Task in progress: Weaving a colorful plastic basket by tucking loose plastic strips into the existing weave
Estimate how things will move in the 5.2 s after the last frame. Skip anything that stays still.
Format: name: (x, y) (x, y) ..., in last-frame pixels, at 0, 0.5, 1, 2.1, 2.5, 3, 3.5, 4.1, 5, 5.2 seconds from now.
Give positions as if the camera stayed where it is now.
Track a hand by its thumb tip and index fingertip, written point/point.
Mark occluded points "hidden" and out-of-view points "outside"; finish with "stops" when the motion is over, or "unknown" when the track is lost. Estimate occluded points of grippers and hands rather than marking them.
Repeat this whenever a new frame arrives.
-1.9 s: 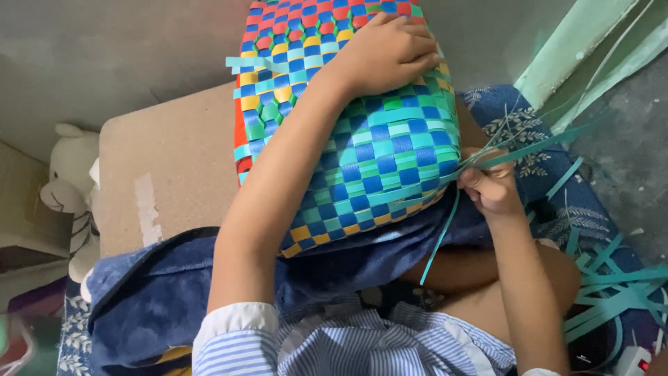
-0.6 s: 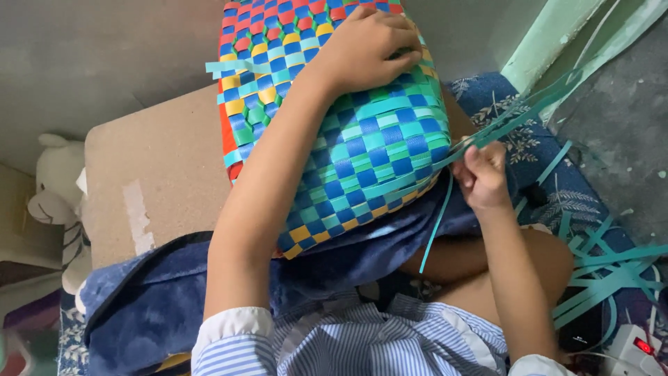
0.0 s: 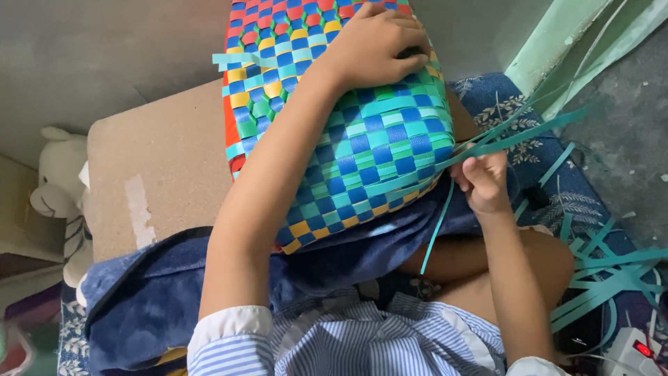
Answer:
long teal plastic strip: (522, 136) (534, 136) (540, 144) (541, 142) (546, 140) (535, 142) (532, 140) (534, 140) (539, 134) (543, 132)
right hand: (468, 159)/(462, 157) (471, 155)/(469, 152) (436, 174)/(454, 169) (462, 155)/(464, 171) (475, 143)/(475, 165) (481, 140)/(481, 166) (482, 138)/(482, 168) (489, 139)/(486, 157) (509, 136)/(505, 153) (512, 134)/(503, 153)

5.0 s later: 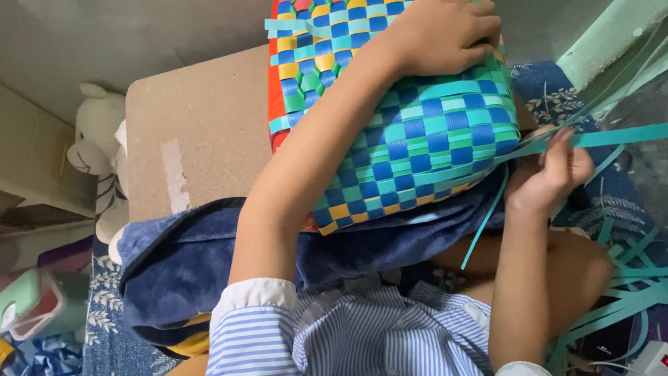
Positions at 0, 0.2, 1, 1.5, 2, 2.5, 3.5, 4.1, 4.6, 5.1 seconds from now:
multicolored woven plastic basket: (391, 99) (391, 100) (365, 87) (386, 77) (411, 106) (411, 106) (411, 106) (397, 102) (386, 109) (390, 109)
long teal plastic strip: (607, 138) (613, 137) outside outside outside outside (657, 316) (642, 290) (623, 269) (612, 262)
left hand: (491, 47)/(488, 37) (488, 45)/(487, 38) (471, 50)/(475, 37) outside (485, 336)/(506, 312) (466, 326)/(440, 312) (476, 284)/(498, 253) (423, 215)/(468, 132) (395, 196)/(422, 146) (398, 197)/(426, 147)

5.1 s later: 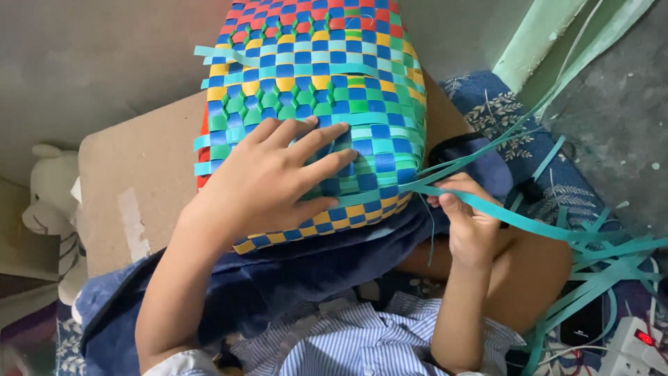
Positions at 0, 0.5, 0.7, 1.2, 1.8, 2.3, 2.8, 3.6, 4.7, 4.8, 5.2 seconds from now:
long teal plastic strip: (538, 227) (533, 228) (526, 243) (527, 242) (526, 252) (532, 249) (526, 256) (520, 231) (490, 153) stops
right hand: (441, 195)/(440, 189) (433, 182)/(439, 183) (436, 178)/(441, 179) (437, 180)/(440, 181) (434, 178)/(440, 180) (440, 171)/(440, 179) (439, 172)/(439, 176) (437, 185)/(439, 180) (450, 220)/(454, 226) (434, 250)/(436, 245) (384, 218)/(381, 204)

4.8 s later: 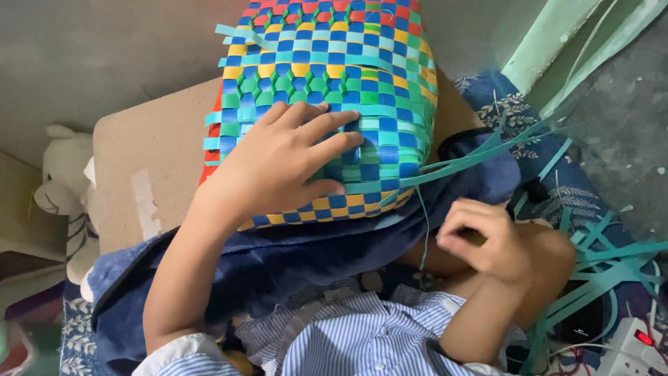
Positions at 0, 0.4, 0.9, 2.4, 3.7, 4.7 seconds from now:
long teal plastic strip: (501, 146) (501, 150) (482, 163) (485, 125) (491, 110) (491, 118)
left hand: (340, 190)/(355, 134) (339, 187)/(357, 132) (342, 195)/(356, 140) (354, 181)/(369, 123) (339, 176)/(368, 124) (353, 182)/(370, 125)
right hand: (440, 240)/(443, 234) (392, 206)/(390, 190) (365, 220)/(366, 222) (415, 181)/(418, 183) (393, 185)/(400, 188) (419, 173)/(423, 183)

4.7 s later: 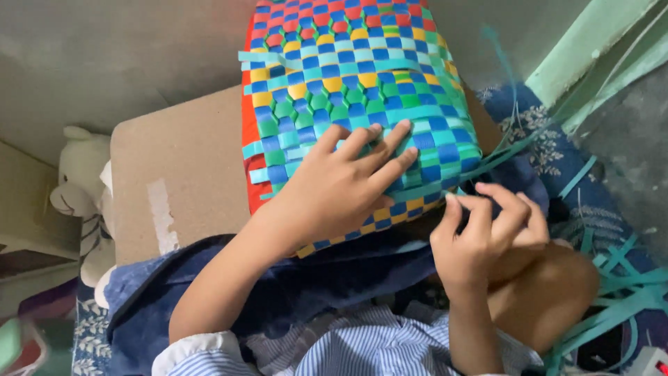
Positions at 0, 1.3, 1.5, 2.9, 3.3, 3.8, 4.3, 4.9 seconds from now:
multicolored woven plastic basket: (357, 121) (351, 138) (354, 138) (346, 139) (335, 138) stops
long teal plastic strip: (527, 141) (533, 140) (532, 139) (506, 154) (492, 132) (506, 125) stops
left hand: (386, 201)/(409, 145) (389, 200)/(408, 147) (391, 200)/(409, 147) (391, 203)/(413, 147) (391, 189)/(408, 137) (397, 187)/(413, 137) stops
right hand: (455, 194)/(459, 205) (444, 190)/(449, 195) (459, 193)/(463, 200) (443, 190)/(498, 142) (436, 170)/(497, 119) (464, 174)/(452, 170) (469, 154)/(465, 168) (448, 164)/(469, 173)

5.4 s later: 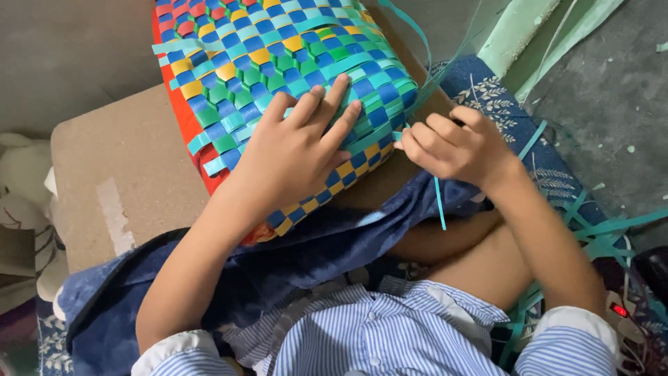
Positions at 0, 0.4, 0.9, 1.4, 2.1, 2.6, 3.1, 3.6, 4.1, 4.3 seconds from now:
long teal plastic strip: (440, 75) (440, 72) (444, 68) (442, 74) (450, 61) (443, 72) (447, 73) (448, 75) (446, 79) (446, 72)
left hand: (349, 146)/(354, 96) (348, 145)/(353, 95) (350, 146)/(354, 94) (354, 145)/(355, 96) (352, 137)/(366, 92) (355, 138)/(369, 94) stops
right hand: (398, 127)/(406, 126) (403, 148)/(403, 129) (402, 145)/(397, 128) (393, 148)/(376, 142) (364, 164)/(365, 165) (367, 175)/(372, 167) (394, 153)/(395, 151) (397, 143)/(397, 139) (384, 148)/(389, 145) (382, 149)/(385, 143)

